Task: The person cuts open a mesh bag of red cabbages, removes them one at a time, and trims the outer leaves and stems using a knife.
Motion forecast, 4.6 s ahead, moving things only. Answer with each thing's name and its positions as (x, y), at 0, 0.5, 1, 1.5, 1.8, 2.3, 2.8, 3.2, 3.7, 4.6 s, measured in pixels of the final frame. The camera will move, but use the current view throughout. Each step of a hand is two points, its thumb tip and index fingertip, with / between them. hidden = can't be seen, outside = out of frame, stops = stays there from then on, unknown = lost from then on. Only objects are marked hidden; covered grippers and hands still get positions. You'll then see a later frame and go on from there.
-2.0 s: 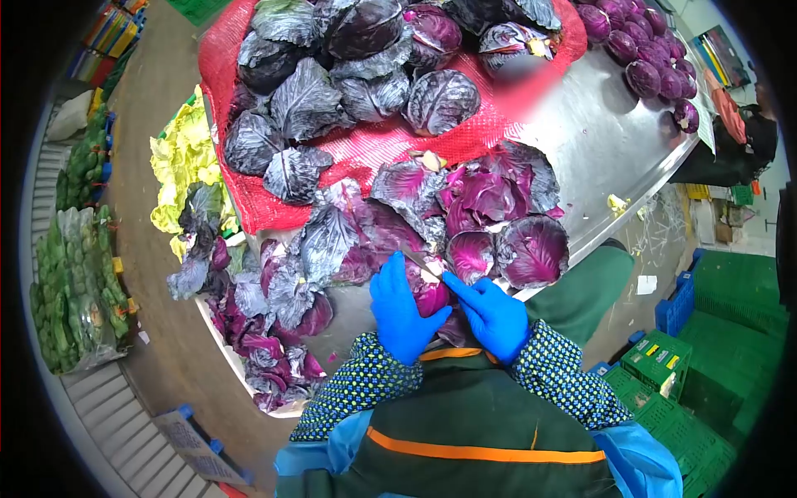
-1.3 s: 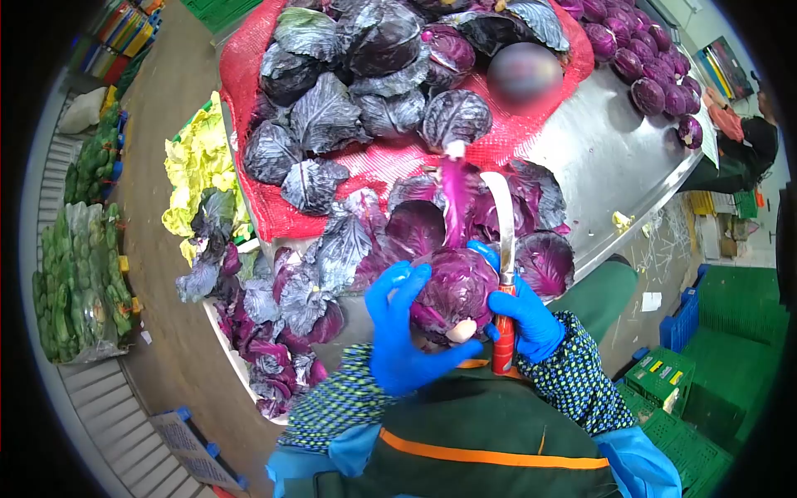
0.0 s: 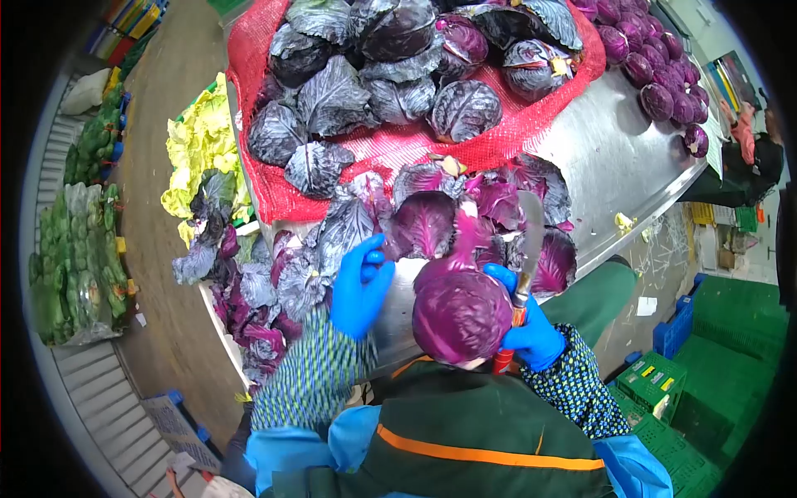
red-handled knife: (523, 280) (527, 237) (481, 216) (532, 241) (609, 240) (325, 306) (507, 113) (522, 227) (449, 282) (481, 266)
red cabbage: (461, 314) (426, 342) (395, 318) (376, 261) (611, 184) (687, 127) stops
red cabbage: (466, 111) (466, 111) (466, 111) (466, 111) (466, 111) (466, 111) (468, 129) (406, 260) (414, 263) (450, 268)
pile of loose cabbage leaves: (442, 222) (442, 222) (442, 222) (442, 222) (429, 223) (261, 320) stops
left hand: (388, 268)/(377, 239) (436, 366)/(395, 285) (367, 282)/(392, 243) (380, 277)/(382, 242) (529, 255)/(541, 204) (261, 340)/(254, 310) (446, 130)/(476, 148) (430, 294)/(397, 225) (431, 288)/(390, 231) (470, 292)/(435, 239)
right hand: (497, 346)/(482, 267) (491, 255)/(491, 234) (439, 279)/(427, 266) (500, 270)/(484, 221) (628, 209)/(609, 195) (360, 308)/(326, 288) (480, 121)/(483, 106) (511, 236)/(511, 215) (460, 285)/(464, 275) (493, 289)/(486, 255)

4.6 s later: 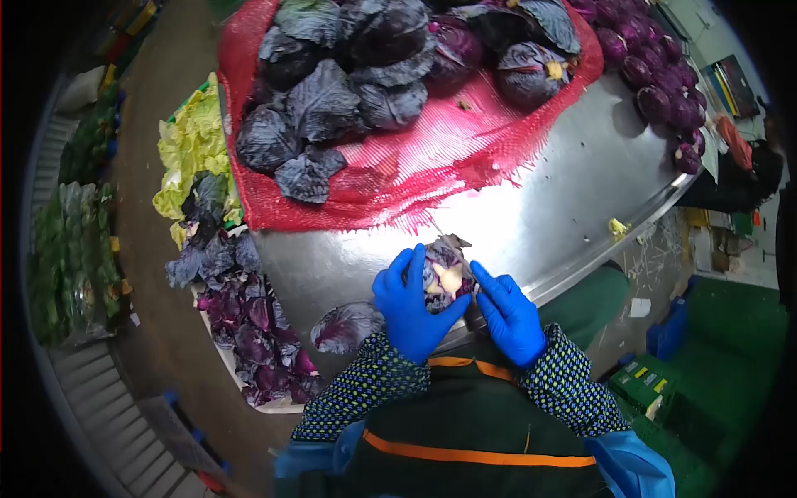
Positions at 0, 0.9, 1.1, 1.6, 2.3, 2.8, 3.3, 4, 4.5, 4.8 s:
red-handled knife: (470, 276) (503, 211) (494, 272) (483, 237) (445, 239) (445, 262) (471, 257) (429, 248) (485, 226) (442, 215)
red cabbage: (438, 278) (442, 280) (456, 263) (451, 256) (424, 251) (407, 280) (416, 268) (412, 247) (429, 246) (414, 252)
grey-blue cabbage leaf: hidden (461, 206) (441, 183) stops
left hand: (459, 301)/(423, 249) (435, 321)/(409, 275) (432, 293)/(424, 269) (408, 246)/(405, 233) (448, 281)/(402, 221) (407, 316)/(404, 261) (432, 304)/(397, 240) (435, 276)/(384, 216) (450, 276)/(400, 219) (430, 281)/(391, 218)
right hand: (482, 299)/(476, 265) (483, 220)/(488, 205) (466, 287)/(484, 239) (462, 264)/(470, 224) (461, 264)/(459, 237) (429, 267)/(435, 247) (473, 268)/(476, 235) (460, 287)/(447, 253) (482, 220)/(482, 194) (437, 236)/(456, 218)

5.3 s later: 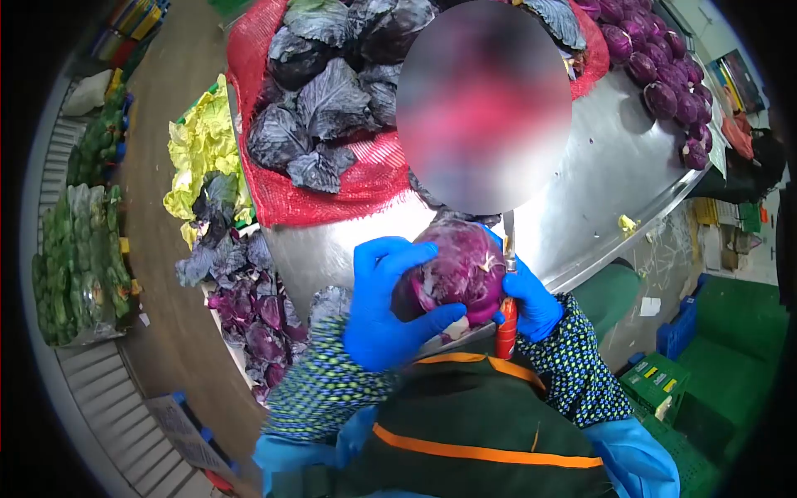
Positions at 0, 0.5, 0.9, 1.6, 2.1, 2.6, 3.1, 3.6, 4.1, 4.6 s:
red-handled knife: (509, 264) (513, 270) (470, 299) (475, 295) (563, 234) (575, 249) outside (499, 254) (442, 259) (476, 230)
red cabbage: (457, 274) (450, 294) (443, 302) (438, 294) (380, 276) (579, 188) (646, 95) stops
large red cabbage: (395, 27) (395, 27) (395, 27) (395, 27) (395, 27) (395, 27) (389, 23) (411, 278) (416, 255) (440, 255)
left hand: (457, 318)/(422, 252) (405, 286)/(427, 263) (429, 315)/(430, 279) (459, 342)/(406, 251) (358, 295)/(381, 258) (501, 252)/(485, 184) (370, 27)/(321, 17) (421, 314)/(374, 244) (433, 278)/(384, 224) (427, 295)/(410, 223)
right hand: (500, 279)/(470, 244) (487, 318)/(476, 253) (473, 303)/(470, 272) (474, 302)/(469, 270) (543, 233)/(540, 228) (600, 204)/(578, 184) (418, 1)/(418, 6) (483, 253)/(482, 237) (460, 283)/(466, 272) (467, 276)/(479, 226)

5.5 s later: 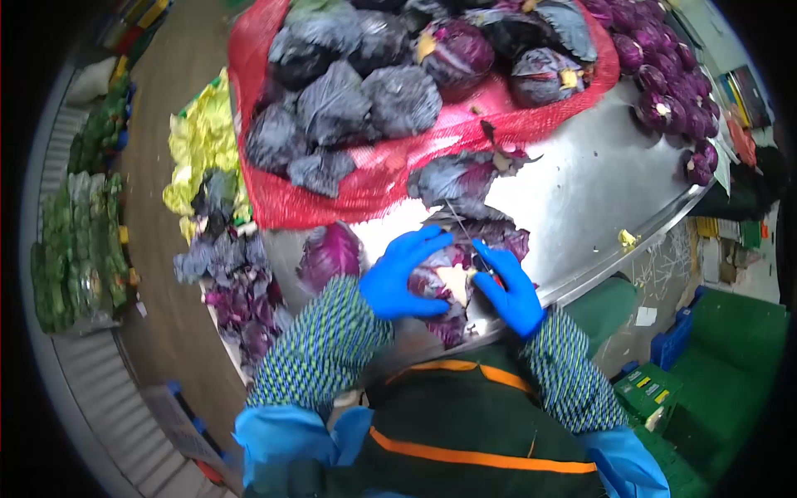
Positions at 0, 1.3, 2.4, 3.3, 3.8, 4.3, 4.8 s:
red-handled knife: (473, 249) (486, 225) (456, 201) (524, 240) (482, 293) (471, 248) (489, 231)
large red cabbage: (442, 276) (450, 242) (419, 248) (381, 266) (433, 286) (438, 272) (423, 302)
left hand: (440, 312)/(446, 238) (441, 266)/(404, 230) (428, 283)/(388, 222) (332, 294)/(360, 252) (443, 320)/(395, 255) (455, 300)/(414, 246) (435, 350)/(383, 281)
right hand: (477, 289)/(477, 248) (477, 249)/(482, 220) (446, 217)/(460, 200) (508, 247)/(510, 229) (470, 299)/(470, 280) (483, 273)/(472, 243) (479, 243)/(483, 239)

